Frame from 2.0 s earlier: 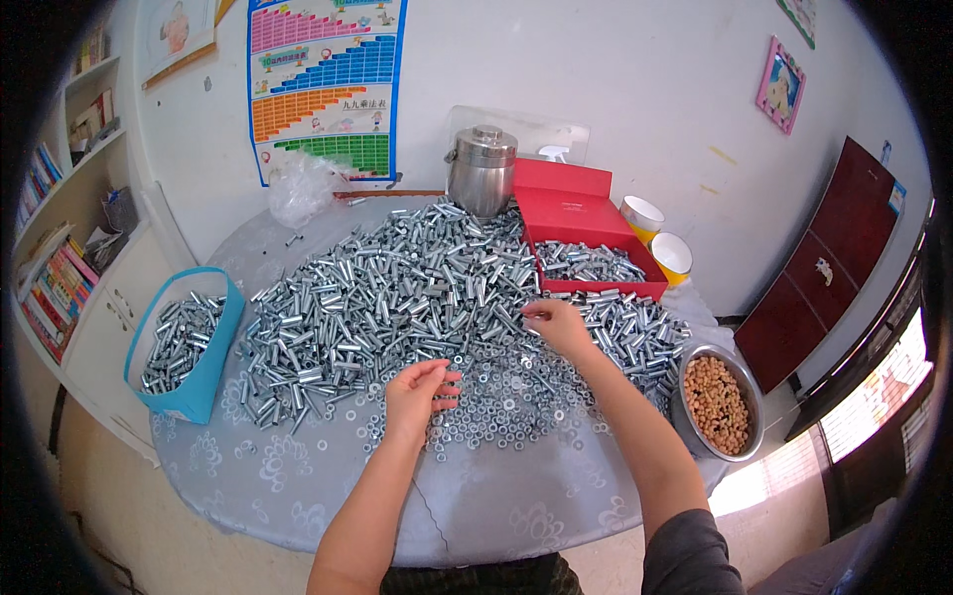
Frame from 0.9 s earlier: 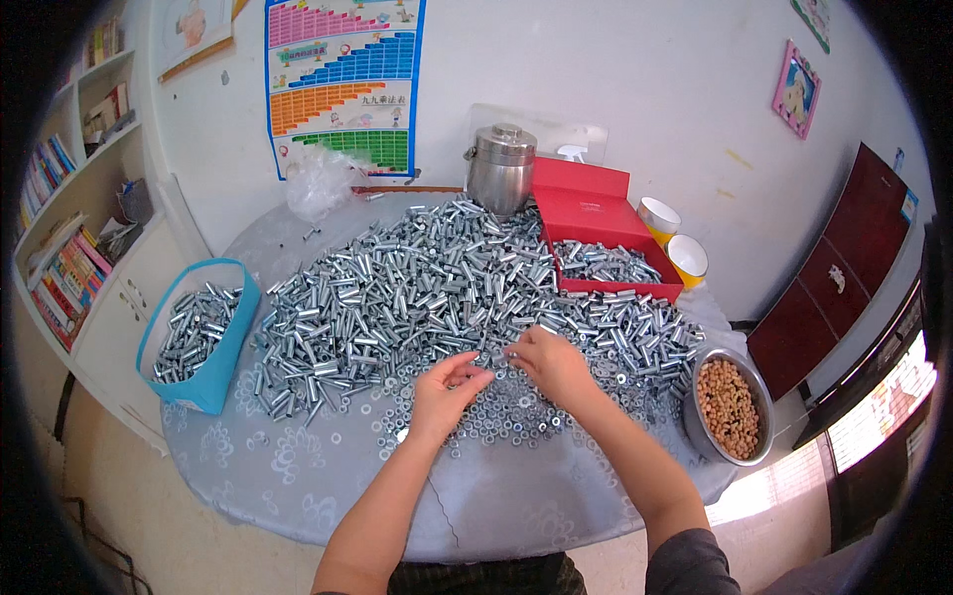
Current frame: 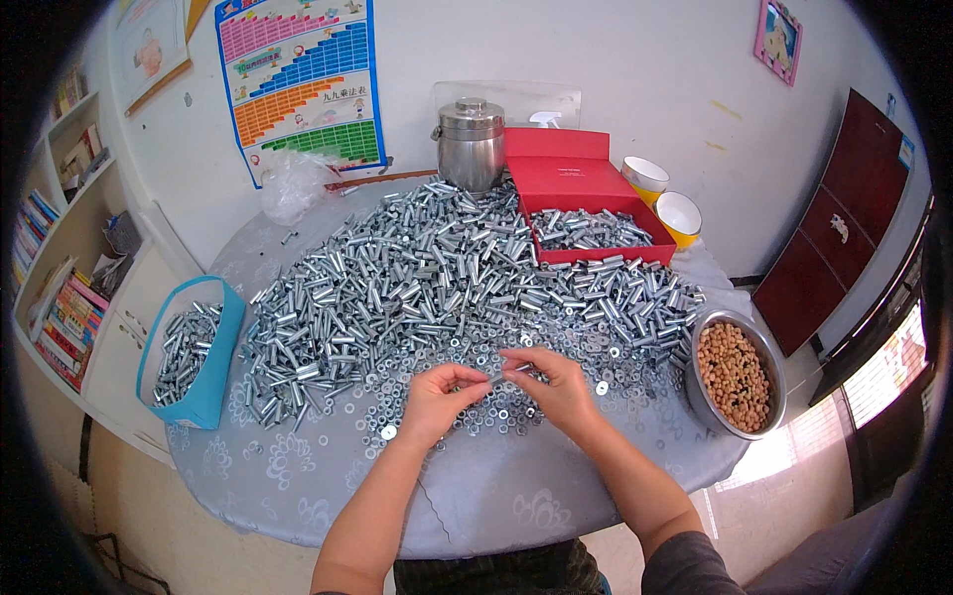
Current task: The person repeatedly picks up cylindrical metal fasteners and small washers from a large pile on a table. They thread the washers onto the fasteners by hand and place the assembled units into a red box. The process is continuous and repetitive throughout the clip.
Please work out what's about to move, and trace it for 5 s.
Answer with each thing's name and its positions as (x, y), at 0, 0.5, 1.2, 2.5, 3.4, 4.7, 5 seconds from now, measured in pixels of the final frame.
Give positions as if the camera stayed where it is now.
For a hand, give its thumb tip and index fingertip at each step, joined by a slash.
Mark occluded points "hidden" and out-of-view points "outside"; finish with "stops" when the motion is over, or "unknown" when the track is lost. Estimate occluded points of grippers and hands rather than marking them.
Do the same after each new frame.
cylindrical metal fastener: (499, 376) (478, 368) (483, 376) (469, 357) (490, 371) stops
left hand: (485, 389)/(483, 377) (476, 379)/(473, 344) (465, 369)/(459, 368) (450, 362)/(454, 361) (468, 371)/(473, 372) stops
right hand: (512, 376)/(506, 353) (522, 378)/(518, 365) (508, 380)/(509, 376) (509, 380)/(506, 368) (514, 368)/(510, 361) (510, 388)/(512, 371) (512, 378)/(511, 360)

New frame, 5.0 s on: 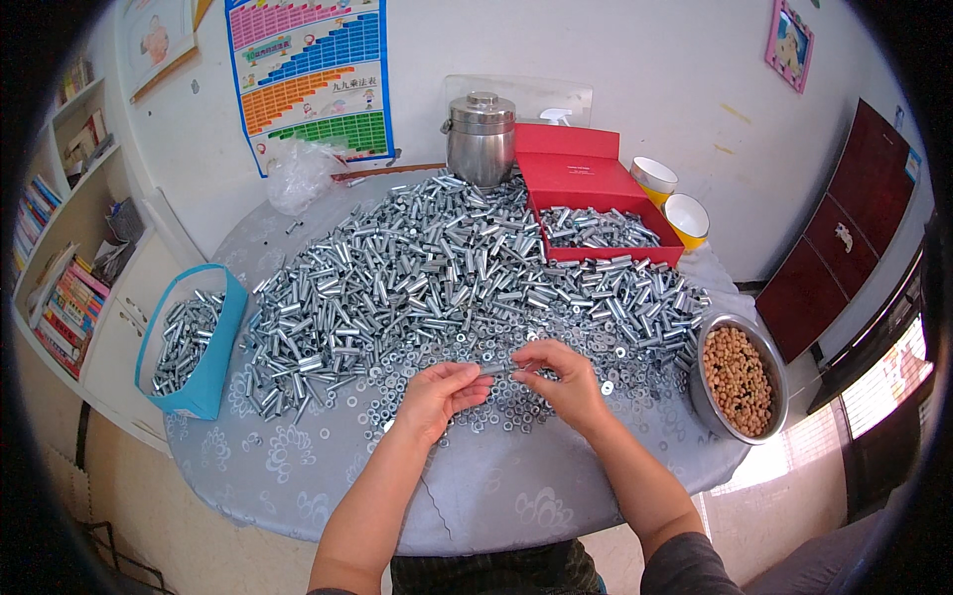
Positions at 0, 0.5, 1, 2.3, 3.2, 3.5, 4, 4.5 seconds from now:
cylindrical metal fastener: hidden hidden hidden (510, 291) (499, 353) (484, 350) (496, 368) (479, 353)
left hand: (471, 368)/(476, 369) (469, 363)/(474, 364) (465, 360)/(468, 361) (439, 348)/(445, 340) (488, 369)/(489, 356) (467, 359)/(470, 354) (485, 371)/(490, 361) (461, 353)/(472, 348)
right hand: (519, 376)/(519, 357) (527, 364)/(519, 371) (525, 368)/(510, 363) (521, 299)/(515, 283) (499, 359)/(500, 350) (516, 360)/(513, 340) (513, 376)/(501, 357) (544, 352)/(543, 343)

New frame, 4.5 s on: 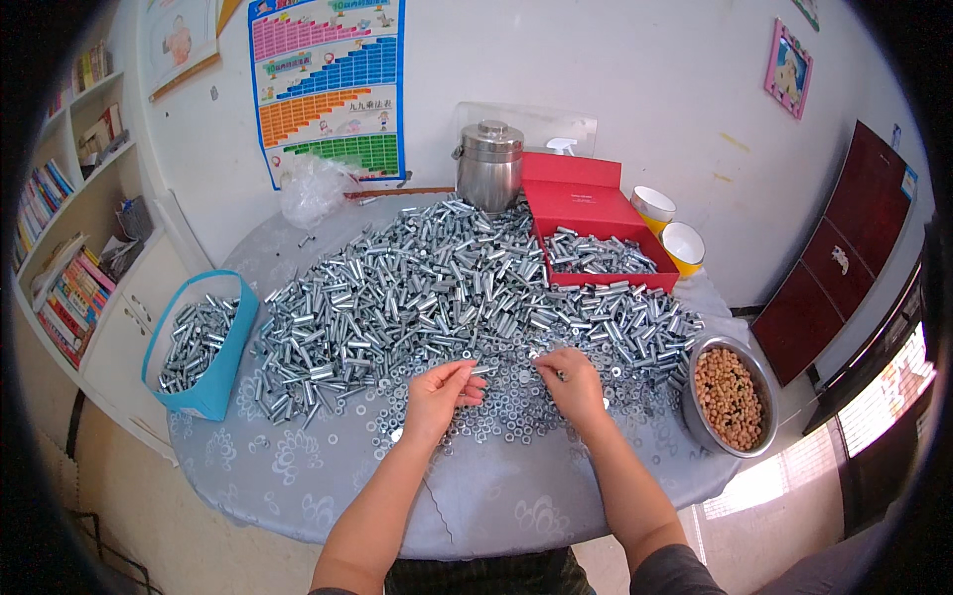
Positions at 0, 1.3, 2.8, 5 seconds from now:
small metal washer: (533, 360) (515, 376) hidden hidden
left hand: (465, 369)/(475, 364) (471, 378)/(485, 381) (452, 365)/(460, 360) (472, 379)/(481, 382)
right hand: (542, 370)/(541, 361) (520, 378)/(519, 372) (523, 384)/(523, 376) (509, 388)/(505, 373)

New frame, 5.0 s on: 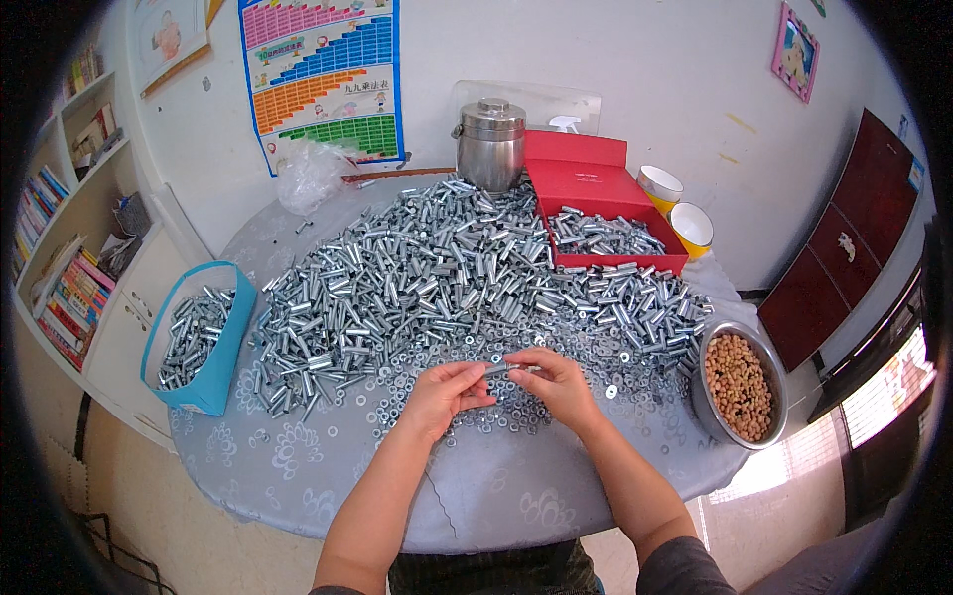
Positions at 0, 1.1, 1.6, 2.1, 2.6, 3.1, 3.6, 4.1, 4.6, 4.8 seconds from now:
cylindrical metal fastener: (500, 367) (497, 369) (491, 359) (493, 361) (512, 337) hidden hidden hidden hidden hidden
cylindrical metal fastener: hidden hidden hidden hidden hidden hidden (544, 312) (549, 313) (540, 348) (520, 371)
left hand: (476, 366)/(485, 368) (476, 366)/(485, 370) (471, 361)/(480, 360) (472, 361)/(480, 359) (477, 360)/(485, 354) (453, 350)/(462, 345) (446, 349)/(454, 344) (449, 350)/(457, 345) (482, 369)/(486, 359) (512, 390)/(510, 372)
right hand: (514, 376)/(510, 360) (519, 372)/(519, 360) (534, 355)/(517, 369) (530, 359)/(514, 359) (531, 334)/(528, 330) (562, 277)/(559, 269) (547, 321)/(548, 309) (551, 326)/(559, 320) (542, 360)/(552, 350) (526, 360)/(534, 353)

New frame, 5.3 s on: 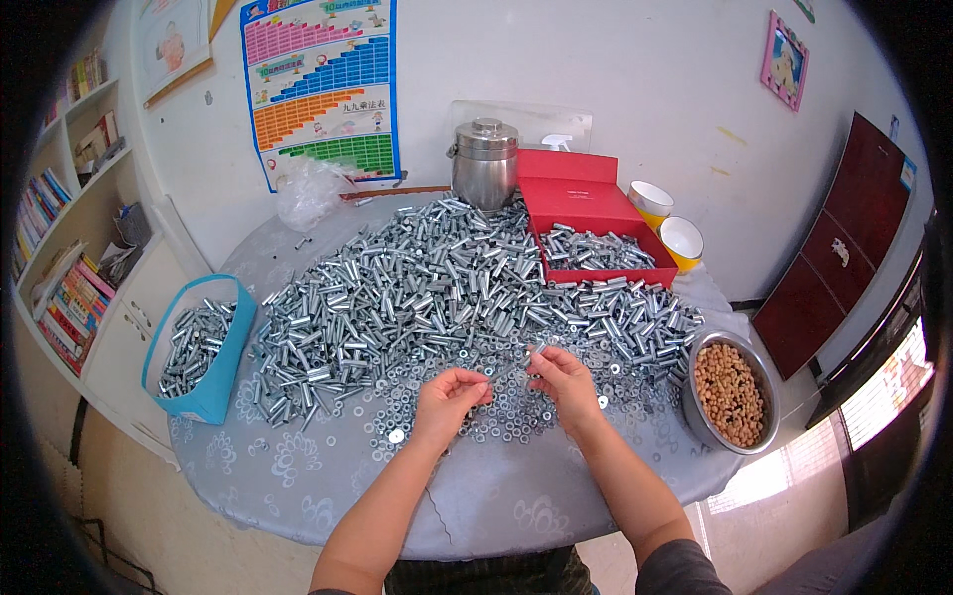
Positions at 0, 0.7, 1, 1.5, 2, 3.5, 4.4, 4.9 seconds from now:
cylindrical metal fastener: (533, 354) (507, 377) (501, 378) (487, 371) (495, 382) (487, 372) (494, 376) (503, 386)
small metal washer: hidden hidden hidden hidden hidden (536, 408) (518, 369) (514, 382)
right hand: (537, 358)/(532, 354) (510, 384)/(507, 370) (517, 379)/(517, 374) (532, 386)/(533, 378) (529, 374)/(532, 368) (547, 410)/(541, 400) (527, 380)/(526, 373) (520, 385)/(519, 375)

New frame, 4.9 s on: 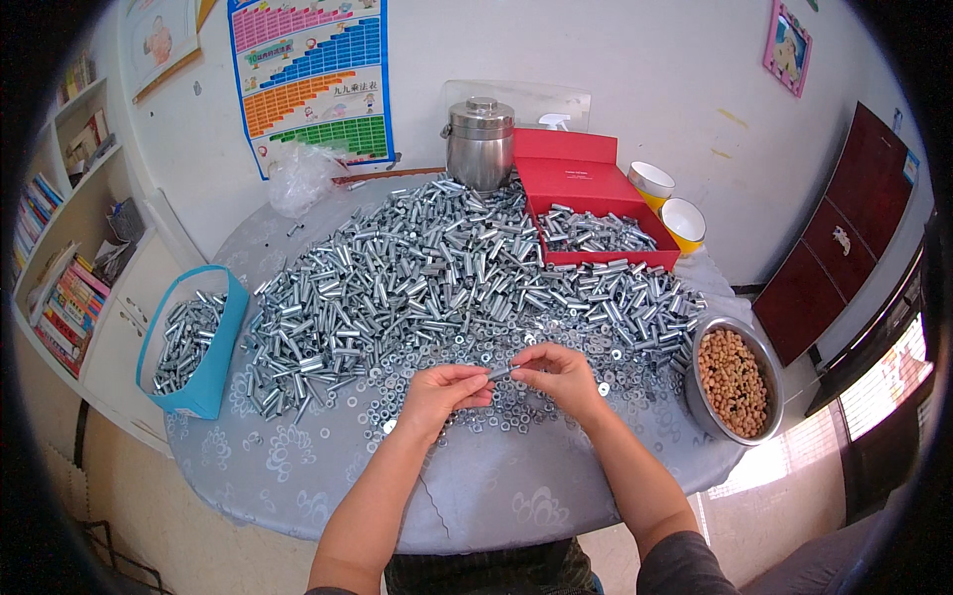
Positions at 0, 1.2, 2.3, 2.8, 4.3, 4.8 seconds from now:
cylindrical metal fastener: hidden hidden hidden hidden (525, 304) (497, 369)
left hand: (480, 379)/(484, 372) (476, 376)/(482, 371) (470, 367)/(474, 364) (477, 372)/(482, 366) (456, 354)/(463, 347) (496, 385)/(491, 360)
right hand: (518, 373)/(517, 362) (523, 363)/(517, 357) (533, 351)/(515, 365) (516, 365)/(505, 358) (530, 314)/(528, 304) (503, 377)/(500, 366)

